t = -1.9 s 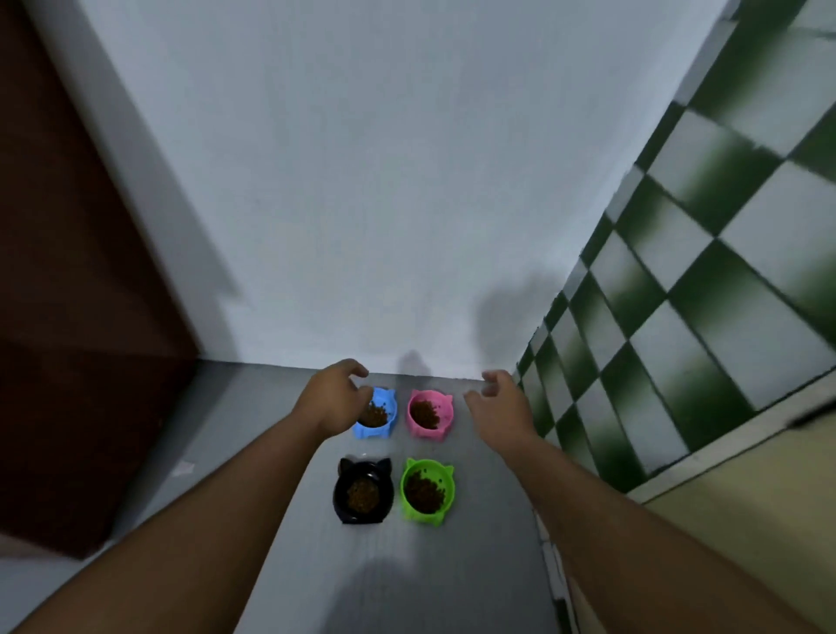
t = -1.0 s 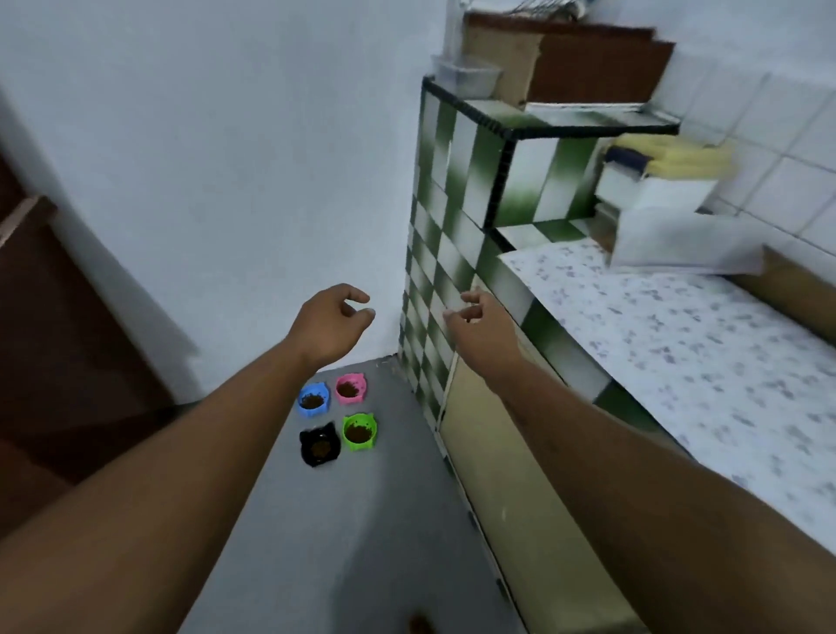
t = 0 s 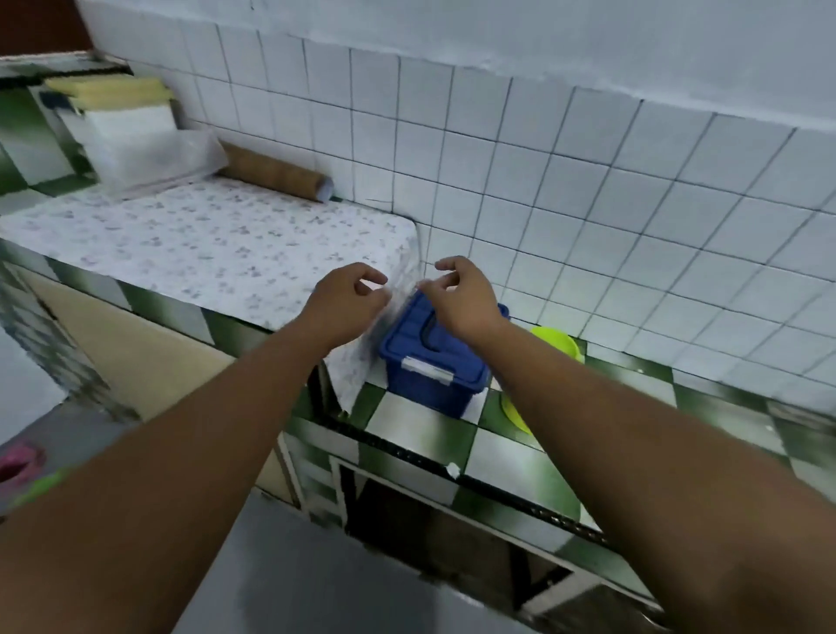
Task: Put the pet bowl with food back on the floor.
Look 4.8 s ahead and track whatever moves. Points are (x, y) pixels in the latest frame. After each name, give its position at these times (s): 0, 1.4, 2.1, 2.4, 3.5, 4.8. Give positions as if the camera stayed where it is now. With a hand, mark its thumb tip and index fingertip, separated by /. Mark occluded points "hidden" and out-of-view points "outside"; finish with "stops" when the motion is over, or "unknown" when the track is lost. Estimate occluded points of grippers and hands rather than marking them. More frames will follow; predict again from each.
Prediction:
lime green double pet bowl: (543, 356) (543, 356) (558, 372) (573, 369) (258, 351) outside
left hand: (389, 286)/(386, 283) (530, 403)/(498, 401) (520, 397)/(516, 388) (525, 390)/(528, 383) (102, 373)/(135, 366) outside
right hand: (425, 281)/(435, 271) (557, 334)/(563, 323) (575, 338)/(572, 337) (604, 335)/(596, 338) (341, 267)/(362, 283) outside

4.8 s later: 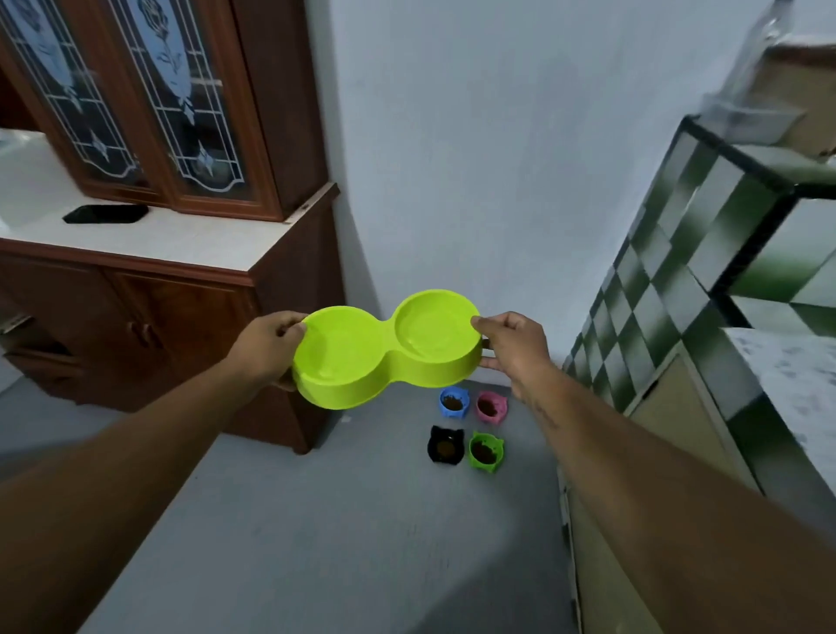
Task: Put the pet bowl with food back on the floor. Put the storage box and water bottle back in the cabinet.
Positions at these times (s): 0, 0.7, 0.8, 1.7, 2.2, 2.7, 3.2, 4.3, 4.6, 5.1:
lime green double pet bowl: (389, 345) (387, 322) (388, 329) (399, 400) (402, 412) stops
left hand: (302, 323)/(315, 323) (339, 316)/(343, 315) (344, 324)/(347, 323) (375, 415)/(375, 409) (387, 428)/(385, 422) (390, 433)/(390, 429) (395, 428)/(385, 422) (431, 283)/(432, 279) (452, 240)/(451, 237) (477, 257)/(481, 254)
right hand: (472, 320)/(480, 330) (431, 306)/(437, 308) (429, 316)/(435, 318) (419, 374)/(419, 374) (417, 387)/(416, 383) (417, 400)/(420, 388) (413, 400)/(419, 387) (449, 290)/(453, 281) (472, 247)/(479, 237) (517, 231)/(529, 217)

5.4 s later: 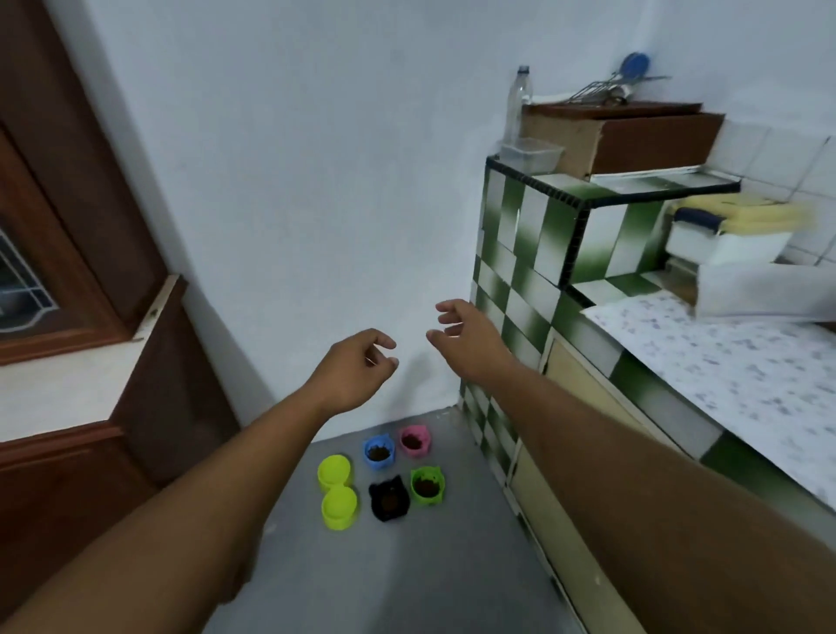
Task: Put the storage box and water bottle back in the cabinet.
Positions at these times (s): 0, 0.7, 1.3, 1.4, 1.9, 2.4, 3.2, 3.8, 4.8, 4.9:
left hand: (394, 358)/(394, 351) (637, 468)/(634, 452) outside unknown
right hand: (429, 329)/(437, 307) (699, 483)/(705, 446) outside unknown

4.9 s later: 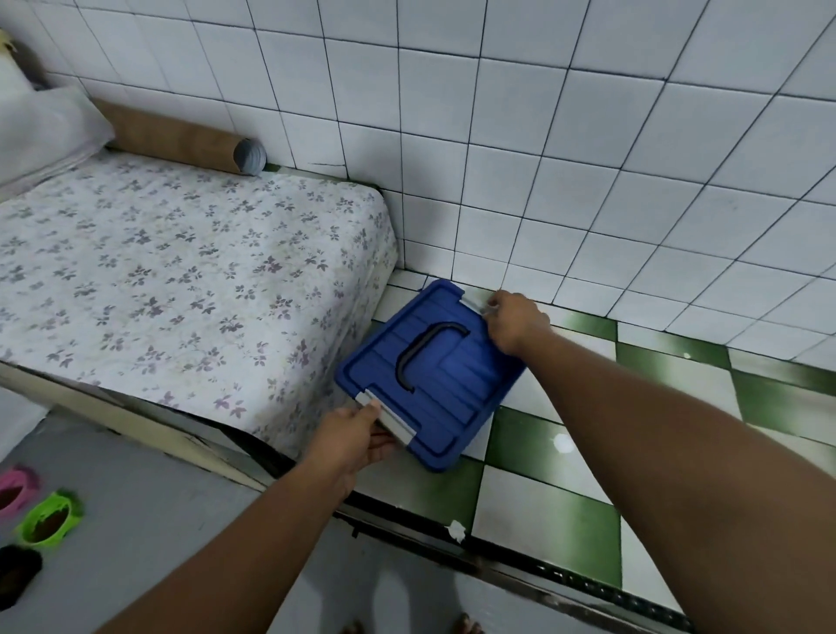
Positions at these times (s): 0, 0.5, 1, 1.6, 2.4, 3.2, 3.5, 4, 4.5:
blue storage box with black handle: (434, 371) (445, 415) (475, 515) outside (431, 570) (432, 520) (447, 526) stops
left hand: (381, 400)/(388, 411) (368, 398)/(379, 394) (390, 459)/(397, 462) outside (402, 552)/(392, 515) (414, 506)/(406, 477) (422, 512)/(420, 486) (447, 586)/(454, 547) outside
right hand: (487, 308)/(490, 309) (532, 397)/(541, 428) (578, 506)/(577, 533) outside (476, 580)/(477, 575) (470, 511)/(476, 508) (467, 520)/(479, 508) (474, 580)/(489, 556) outside

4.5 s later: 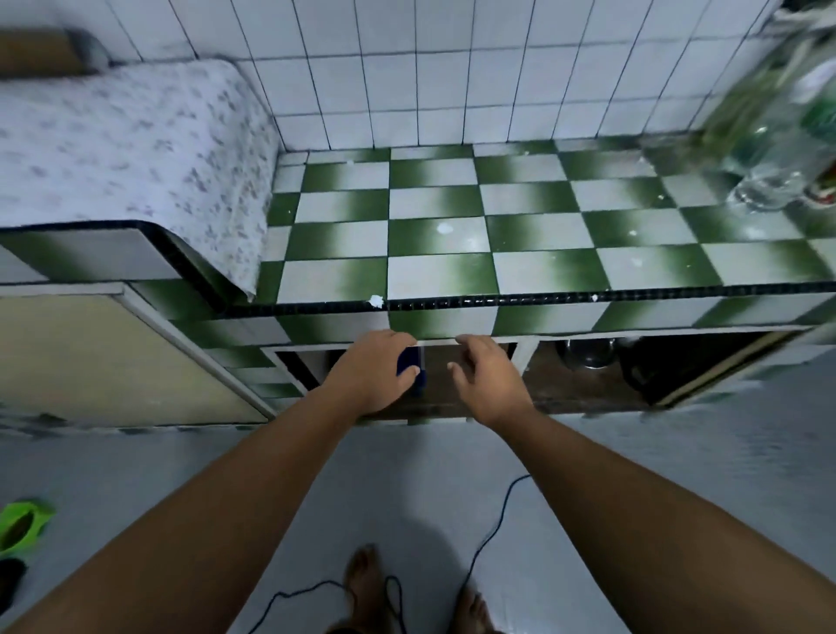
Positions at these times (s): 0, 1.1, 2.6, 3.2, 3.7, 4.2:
clear water bottle with green label and white cap: (797, 150) (797, 150) (787, 136) (581, 274) (488, 398) (459, 370)
left hand: (416, 366)/(412, 341) (766, 161)/(757, 137) (829, 146)/(810, 114) (616, 300)/(583, 264) (500, 421)/(484, 389) (466, 387)/(453, 367)
right hand: (453, 362)/(458, 338) outside outside (635, 181)/(622, 186) (492, 366)/(491, 365) (463, 354)/(461, 349)

